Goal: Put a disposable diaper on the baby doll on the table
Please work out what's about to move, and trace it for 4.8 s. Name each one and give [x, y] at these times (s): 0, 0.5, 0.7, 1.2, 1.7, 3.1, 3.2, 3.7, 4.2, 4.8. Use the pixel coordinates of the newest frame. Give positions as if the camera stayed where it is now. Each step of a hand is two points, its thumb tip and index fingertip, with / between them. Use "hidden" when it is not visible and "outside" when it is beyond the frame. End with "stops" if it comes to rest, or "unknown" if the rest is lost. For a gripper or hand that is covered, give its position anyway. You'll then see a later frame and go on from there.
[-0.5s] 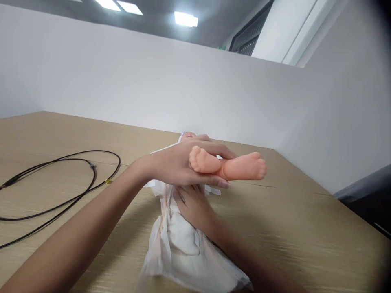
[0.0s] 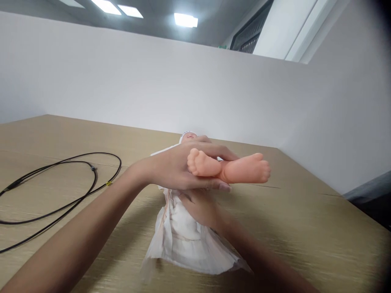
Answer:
baby doll in white outfit: [191, 163] [194, 165] [194, 167] [196, 168] [193, 165] [193, 173] [193, 174] [193, 172] [191, 171] [196, 192]
white disposable diaper with orange print: [188, 231] [193, 223] [197, 223] [207, 234] [193, 231] [192, 224] stops
left hand: [233, 192]/[242, 175] [231, 194]/[235, 171] [229, 194]/[235, 172] [226, 192]/[231, 173] [224, 186]/[226, 165] unknown

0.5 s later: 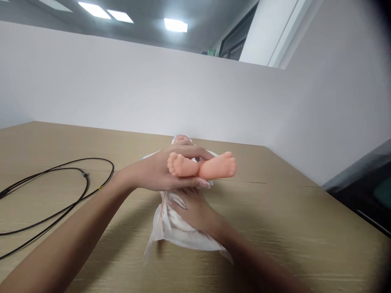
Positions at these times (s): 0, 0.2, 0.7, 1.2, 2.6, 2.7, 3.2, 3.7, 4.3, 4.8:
baby doll in white outfit: [183, 165] [184, 167] [186, 168] [183, 166] [184, 173] [184, 173] [184, 172] [183, 171] [188, 191] [188, 191]
white disposable diaper with orange print: [183, 218] [185, 217] [192, 225] [183, 225] [184, 220] [184, 220] [184, 220] [184, 220] [184, 220] [183, 224]
left hand: [210, 188]/[215, 168] [209, 188]/[216, 169] [208, 187]/[213, 170] [205, 181]/[208, 163] unknown
right hand: [171, 198]/[168, 184] [195, 195]/[191, 197] [223, 210]/[214, 204] [202, 249]/[189, 226] [216, 228]/[210, 208] [217, 229]/[203, 213] [229, 230]/[217, 226] [222, 232]/[209, 228] [224, 236]/[209, 227] [212, 251]/[197, 233]

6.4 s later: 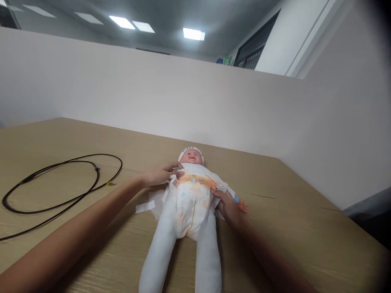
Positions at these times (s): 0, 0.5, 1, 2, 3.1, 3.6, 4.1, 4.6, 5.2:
white disposable diaper with orange print: [192, 203] [193, 205] [190, 206] [187, 206] [189, 210] [187, 212] [182, 212] stops
left hand: [186, 171]/[183, 175] [187, 172]/[183, 177] [174, 183]/[176, 177] [170, 178]/[165, 181] [196, 200]/[200, 194] [213, 206]/[211, 199] [215, 221]/[211, 200] [213, 220]/[211, 199] [214, 221]/[209, 197]
right hand: [210, 187]/[205, 181] [208, 182]/[205, 185] [205, 182]/[202, 182] [216, 189]/[215, 184] [209, 219]/[205, 191] [221, 216]/[220, 215] [217, 219]/[226, 225] [222, 194]/[220, 203] [215, 196]/[216, 204]

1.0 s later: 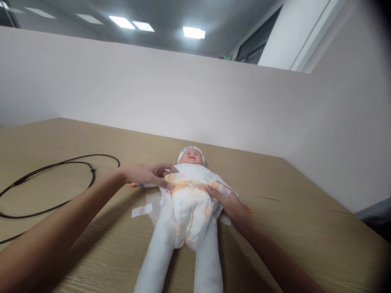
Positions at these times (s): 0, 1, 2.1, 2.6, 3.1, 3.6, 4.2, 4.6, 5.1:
white disposable diaper with orange print: [191, 210] [187, 210] [189, 216] [187, 218] [183, 217] stops
left hand: [173, 186]/[176, 179] [169, 180]/[163, 183] [196, 205]/[201, 198] [215, 212]/[213, 203] [217, 228]/[212, 204] [215, 226]/[213, 203] stops
right hand: [206, 184]/[203, 184] [218, 192]/[217, 187] [210, 225]/[206, 195] [224, 221]/[222, 220] [219, 224]/[229, 231] [225, 198]/[223, 206] [217, 199]/[218, 208] [217, 199]/[218, 207] [211, 198]/[212, 207]

